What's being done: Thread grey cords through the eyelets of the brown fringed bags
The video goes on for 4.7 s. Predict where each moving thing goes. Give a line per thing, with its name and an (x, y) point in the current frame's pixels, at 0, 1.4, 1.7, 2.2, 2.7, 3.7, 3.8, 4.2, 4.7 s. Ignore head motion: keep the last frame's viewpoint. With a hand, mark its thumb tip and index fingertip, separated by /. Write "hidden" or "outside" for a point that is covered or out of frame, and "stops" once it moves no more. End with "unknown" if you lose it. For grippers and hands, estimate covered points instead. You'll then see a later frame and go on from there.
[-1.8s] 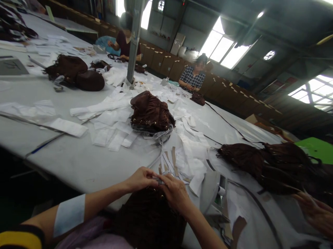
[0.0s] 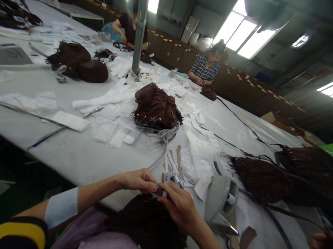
brown fringed bag with eyelets: (148, 223) (146, 241) (148, 240) (149, 242) (149, 248) outside outside outside outside
coiled grey wrapped strap: (171, 180) (176, 192) (177, 192) (179, 197) (181, 202) (177, 196) (176, 196) (178, 197) (178, 199)
left hand: (157, 190)/(150, 196) (162, 220)/(165, 205) (170, 218)/(168, 208) (170, 225)/(165, 210) (169, 228)/(165, 212) (162, 223)/(160, 207) (161, 223)/(162, 205) (159, 218)/(166, 205) (164, 214)/(165, 198)
right hand: (161, 198)/(157, 186) (165, 214)/(163, 202) (161, 212)/(173, 189) (157, 220)/(166, 210) (164, 222)/(169, 213) (161, 218)/(164, 199) (160, 218)/(162, 201) (164, 215)/(161, 221) (168, 218)/(159, 211)

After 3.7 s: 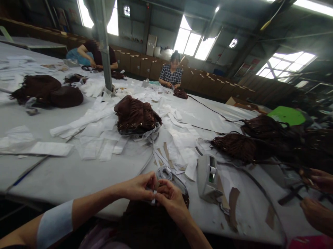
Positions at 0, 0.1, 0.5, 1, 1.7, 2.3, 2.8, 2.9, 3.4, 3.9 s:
brown fringed bag with eyelets: (150, 221) (149, 224) (151, 226) (154, 226) (153, 223) (159, 221) (163, 217) (164, 215) (165, 215) (155, 220)
left hand: (157, 197)/(154, 187) (156, 198)/(155, 185) (154, 196)/(158, 184) (157, 190)/(156, 180) (154, 186)/(154, 177) (155, 186)/(151, 179) (152, 184)/(147, 178) (151, 184)/(146, 179) (151, 183)/(145, 179) (155, 185)/(147, 181)
right hand: (155, 194)/(157, 182) (154, 194)/(155, 184) (157, 192)/(156, 197) (161, 191)/(153, 189) (158, 190)/(151, 184) (165, 187)/(163, 178) (226, 186)/(222, 192) (218, 186)/(216, 190) (221, 198)/(217, 201) (181, 202)/(179, 206)

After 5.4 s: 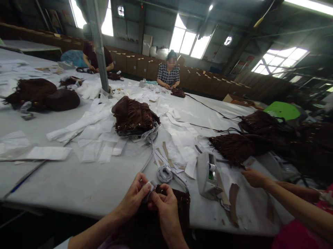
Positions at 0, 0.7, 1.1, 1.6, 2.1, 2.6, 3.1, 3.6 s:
coiled grey wrapped strap: (164, 174) (164, 171) (164, 173) (164, 174) (164, 175) (159, 167) stops
left hand: (149, 183)/(146, 185) (151, 179)/(149, 177) (148, 169)/(146, 163) (144, 181)/(143, 171) (136, 179)/(133, 168) (152, 193)/(152, 200) (163, 205)/(161, 208) (159, 203)/(157, 205)
right hand: (152, 190)/(159, 188) (153, 186)/(148, 179) (148, 175)/(145, 168) (147, 181)/(144, 176) (183, 184)/(180, 194) (160, 201)/(160, 213) (172, 200)/(169, 188) (171, 198)/(166, 200)

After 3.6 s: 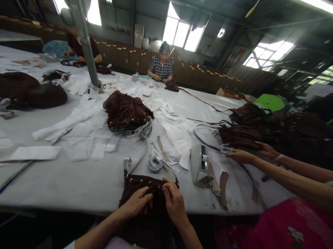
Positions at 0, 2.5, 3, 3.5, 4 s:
brown fringed bag with eyelets: (151, 209) hidden hidden hidden (144, 205)
white tissue paper piece: hidden hidden (80, 122) (141, 209) (142, 208)
left hand: (154, 193)/(153, 196) (89, 118)/(88, 121) (87, 117)/(86, 118) (132, 213)/(134, 208) (147, 196)/(151, 199)

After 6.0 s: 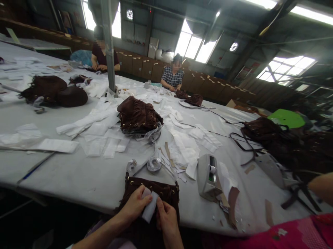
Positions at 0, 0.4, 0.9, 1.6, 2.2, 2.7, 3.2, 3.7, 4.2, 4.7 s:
brown fringed bag with eyelets: (151, 205) (148, 201) (146, 203) (146, 211) (146, 214) (148, 215) (147, 212) (146, 212) (148, 208) (148, 209)
white tissue paper piece: (149, 205) (145, 193) (144, 199) (145, 202) (146, 200) (147, 200) (147, 198) (148, 198) (148, 197) (150, 199)
left hand: (154, 194)/(150, 196) (151, 193)/(149, 193) (148, 198)/(149, 190) (149, 208)/(152, 197) (151, 198)/(147, 206) (151, 198)/(146, 207) (151, 198)/(146, 207) (150, 199)/(146, 206) (151, 198)/(148, 204) (151, 198)/(151, 204)
right hand: (159, 196)/(156, 206) (152, 190)/(149, 196) (150, 189)/(153, 199) (152, 191)/(152, 201) (169, 188)/(164, 199) (217, 182)/(214, 186) (219, 194)/(215, 198) (166, 203)/(165, 209) (152, 194)/(155, 209) (155, 195)/(153, 205)

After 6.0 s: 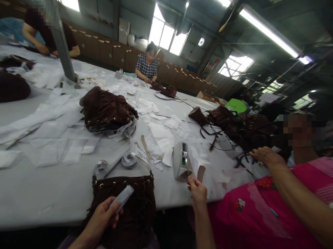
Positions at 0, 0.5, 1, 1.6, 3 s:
left hand: (122, 200)/(121, 206) (123, 198)/(121, 204) (124, 202)/(123, 201) (124, 192)/(123, 200) (120, 192)/(120, 198)
right hand: (191, 175)/(188, 178) (174, 183)/(174, 190) (124, 197)/(126, 206) (126, 196)/(126, 201) (154, 212)/(152, 205)

